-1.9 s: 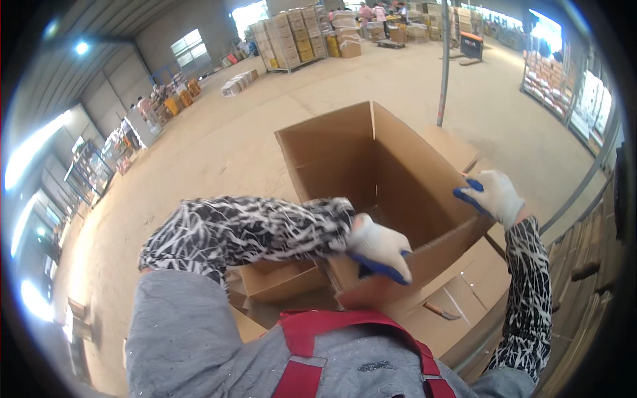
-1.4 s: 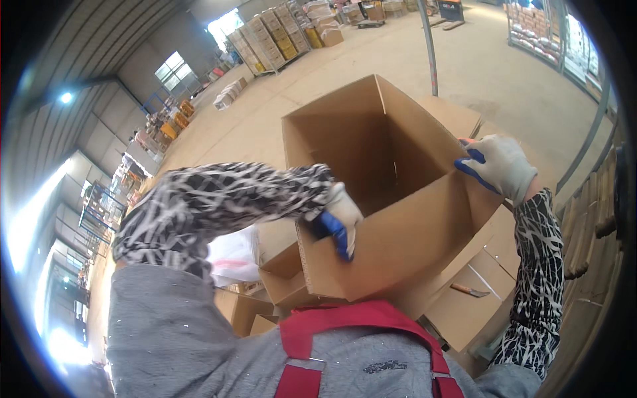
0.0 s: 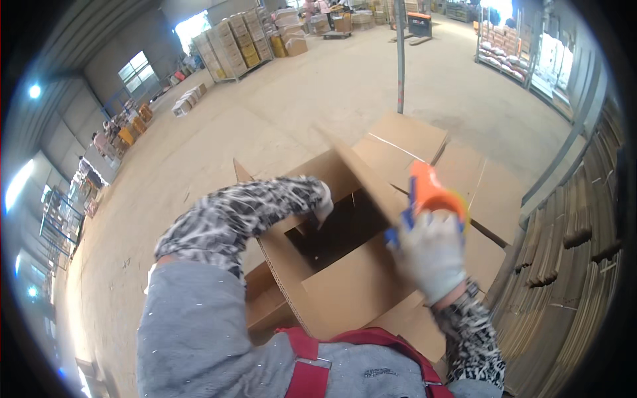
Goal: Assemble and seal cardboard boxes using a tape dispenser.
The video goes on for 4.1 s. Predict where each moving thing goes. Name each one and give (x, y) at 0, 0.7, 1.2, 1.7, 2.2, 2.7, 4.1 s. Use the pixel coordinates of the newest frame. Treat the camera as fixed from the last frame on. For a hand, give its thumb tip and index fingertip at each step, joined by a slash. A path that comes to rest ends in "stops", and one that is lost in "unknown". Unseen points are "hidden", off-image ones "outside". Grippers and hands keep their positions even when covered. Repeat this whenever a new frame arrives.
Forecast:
blue and orange tape dispenser: (432, 197) (418, 220) (372, 215) (358, 211) (356, 209) (434, 323) (236, 380)
brown cardboard box: (333, 244) (365, 246) (349, 247) (349, 247) (358, 250) (359, 255) (158, 360)
left hand: (317, 217)/(316, 206) (344, 162)/(328, 154) (327, 155)/(340, 189) (341, 190)/(346, 187) (318, 175)/(315, 173) (333, 151)/(318, 144) (85, 357)/(77, 347)
right hand: (396, 240)/(410, 228) (430, 251)/(425, 233) (389, 247)/(382, 233) (380, 244)/(373, 233) (380, 222)/(370, 215) (462, 351)/(453, 345) (252, 381)/(250, 381)

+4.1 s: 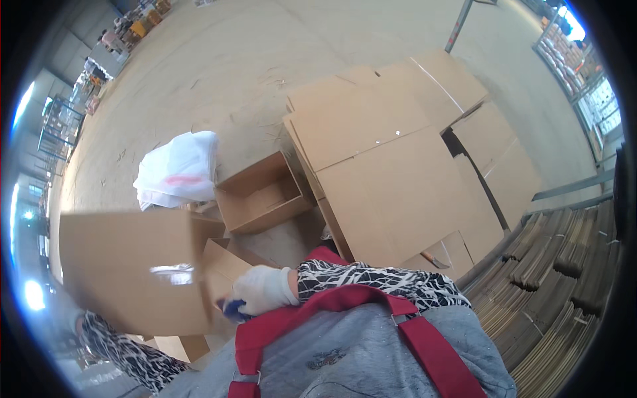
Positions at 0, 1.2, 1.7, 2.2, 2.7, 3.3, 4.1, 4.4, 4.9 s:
blue and orange tape dispenser: (227, 304) (420, 275) (539, 212) (528, 191) (513, 166) (507, 155) (511, 156) (505, 146) (468, 158)
brown cardboard box: (398, 204) (401, 176) (515, 224) (489, 219) (498, 228) (439, 189) (445, 178) (410, 175) (409, 164)
left hand: (66, 285)/(59, 275) (401, 146)/(407, 133) (409, 166)/(426, 155) (439, 219)/(453, 196) (375, 167)/(399, 141) (350, 212)/(349, 185) (355, 36)/(348, 22) (356, 128)/(354, 114) (394, 49)/(384, 43)
right hand: (245, 307)/(241, 305) (430, 286)/(426, 282) (553, 214)/(543, 205) (465, 106)/(471, 109) (503, 183)/(508, 180) (492, 173)/(498, 170) (503, 172)/(504, 169) (477, 163)/(485, 166) (441, 191)/(439, 172)

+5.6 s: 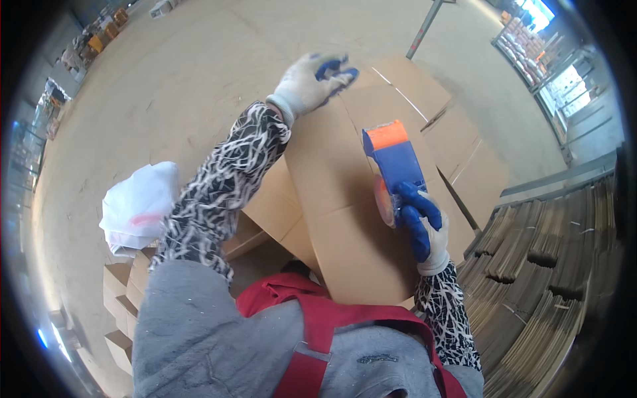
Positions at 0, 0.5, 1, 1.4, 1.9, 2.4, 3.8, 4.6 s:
blue and orange tape dispenser: (395, 171) (388, 171) (383, 160) (406, 203) (394, 315) (392, 295) (376, 343) (493, 253)
brown cardboard box: (363, 199) (363, 199) (355, 202) (376, 222) (378, 235) (369, 220) hidden hidden
brown cardboard box: hidden hidden hidden hidden (453, 281) (453, 281) (369, 202) (413, 277)
left hand: (351, 72)/(345, 71) (362, 123)/(370, 146) (330, 106)/(325, 103) (390, 97)/(371, 92) (405, 261)/(442, 237) (313, 76)/(307, 62) (372, 170)/(379, 147) (374, 192)/(400, 182)
right hand: (406, 211)/(401, 193) (403, 224)/(397, 204) (407, 181)/(395, 168) (423, 246)/(415, 227) (399, 339)/(398, 326) (394, 305)/(389, 299) (384, 346)/(383, 340) (501, 259)/(498, 249)

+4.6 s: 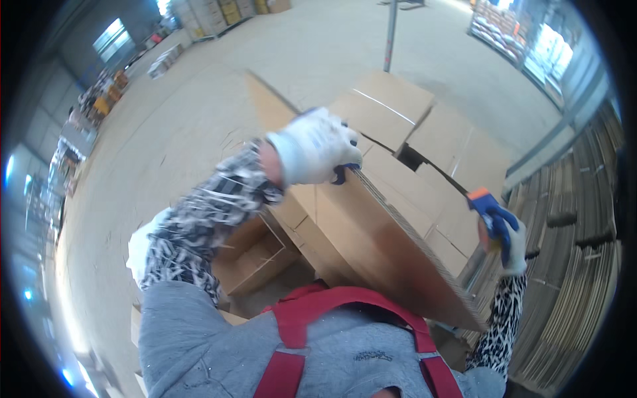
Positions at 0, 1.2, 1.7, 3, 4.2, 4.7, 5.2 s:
blue and orange tape dispenser: (488, 215) (451, 153) (442, 146) (400, 177) (348, 171) (341, 164) (360, 182)
brown cardboard box: (363, 224) (340, 216) (360, 223) (350, 210) (336, 204) (341, 206) (360, 217)
left hand: (331, 174)/(351, 161) (273, 205)/(280, 188) (357, 275)/(352, 277) (339, 121)/(322, 112) (333, 147)/(330, 154) (304, 128)/(304, 126) (351, 119)/(336, 113)
right hand: (498, 218)/(492, 210) (452, 181)/(456, 161) (442, 174)/(446, 157) (408, 212)/(408, 186) (367, 204)/(359, 192) (358, 177)/(354, 166) (382, 214)/(373, 199)

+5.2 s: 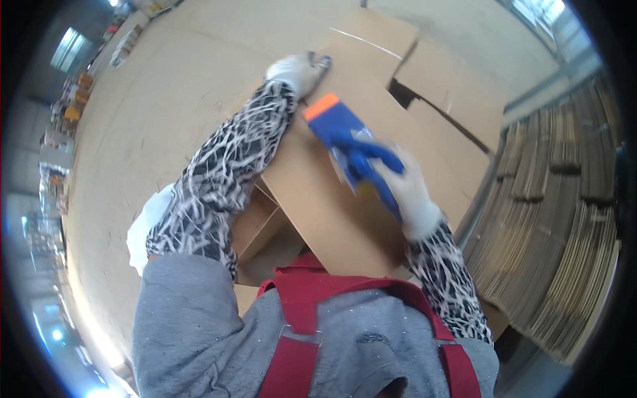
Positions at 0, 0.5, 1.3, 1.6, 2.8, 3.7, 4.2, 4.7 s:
blue and orange tape dispenser: (342, 137) (407, 267) (450, 178) (242, 335) (392, 270) (417, 115) (377, 101) (466, 99)
brown cardboard box: (348, 174) (360, 200) (310, 178) (177, 366) hidden hidden hidden hidden
brown cardboard box: hidden (458, 204) (458, 204) (458, 204) (339, 149) (325, 170) (312, 150) (350, 203)
left hand: (321, 59)/(302, 55) (377, 156)/(378, 111) (188, 184)/(186, 186) outside (345, 128)/(343, 111) (366, 186)/(405, 162) (367, 214)/(380, 189) (220, 184)/(220, 154)
right hand: (375, 176)/(362, 156) (424, 300)/(418, 285) (417, 166)/(411, 158) (257, 311)/(254, 312) (400, 277)/(397, 271) (422, 105)/(416, 111) (330, 90)/(358, 83) (465, 118)/(471, 113)

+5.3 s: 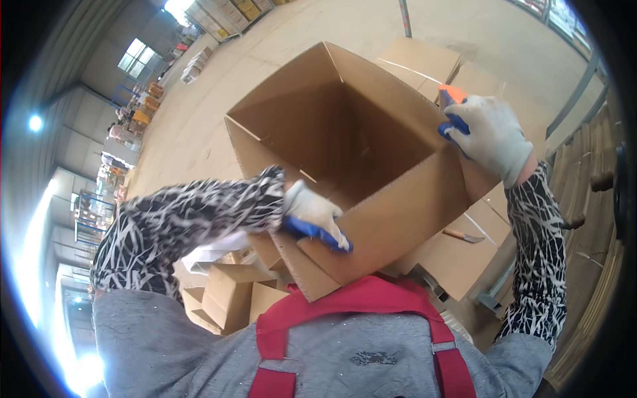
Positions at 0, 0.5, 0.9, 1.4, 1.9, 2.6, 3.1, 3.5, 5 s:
blue and orange tape dispenser: (453, 102) (463, 103) (419, 142) (397, 126) (359, 140) (344, 131) (363, 152) (440, 289) (284, 254)
brown cardboard box: (353, 169) (358, 156) (339, 171) (370, 171) (343, 167) (367, 177) (375, 189) (375, 192) (160, 337)
left hand: (351, 252)/(343, 245) (317, 93)/(297, 88) (314, 126)/(312, 116) (348, 94)/(333, 85) (326, 96)/(335, 119) (320, 103)/(316, 105) (354, 89)/(343, 90) (355, 93)/(338, 83) (175, 263)/(169, 254)
right hand: (450, 132)/(459, 125) (458, 133)/(467, 128) (402, 185)/(404, 171) (414, 165)/(404, 148) (375, 173)/(370, 163) (356, 144)/(357, 139) (387, 179)/(382, 170) (447, 320)/(446, 309) (293, 257)/(295, 260)

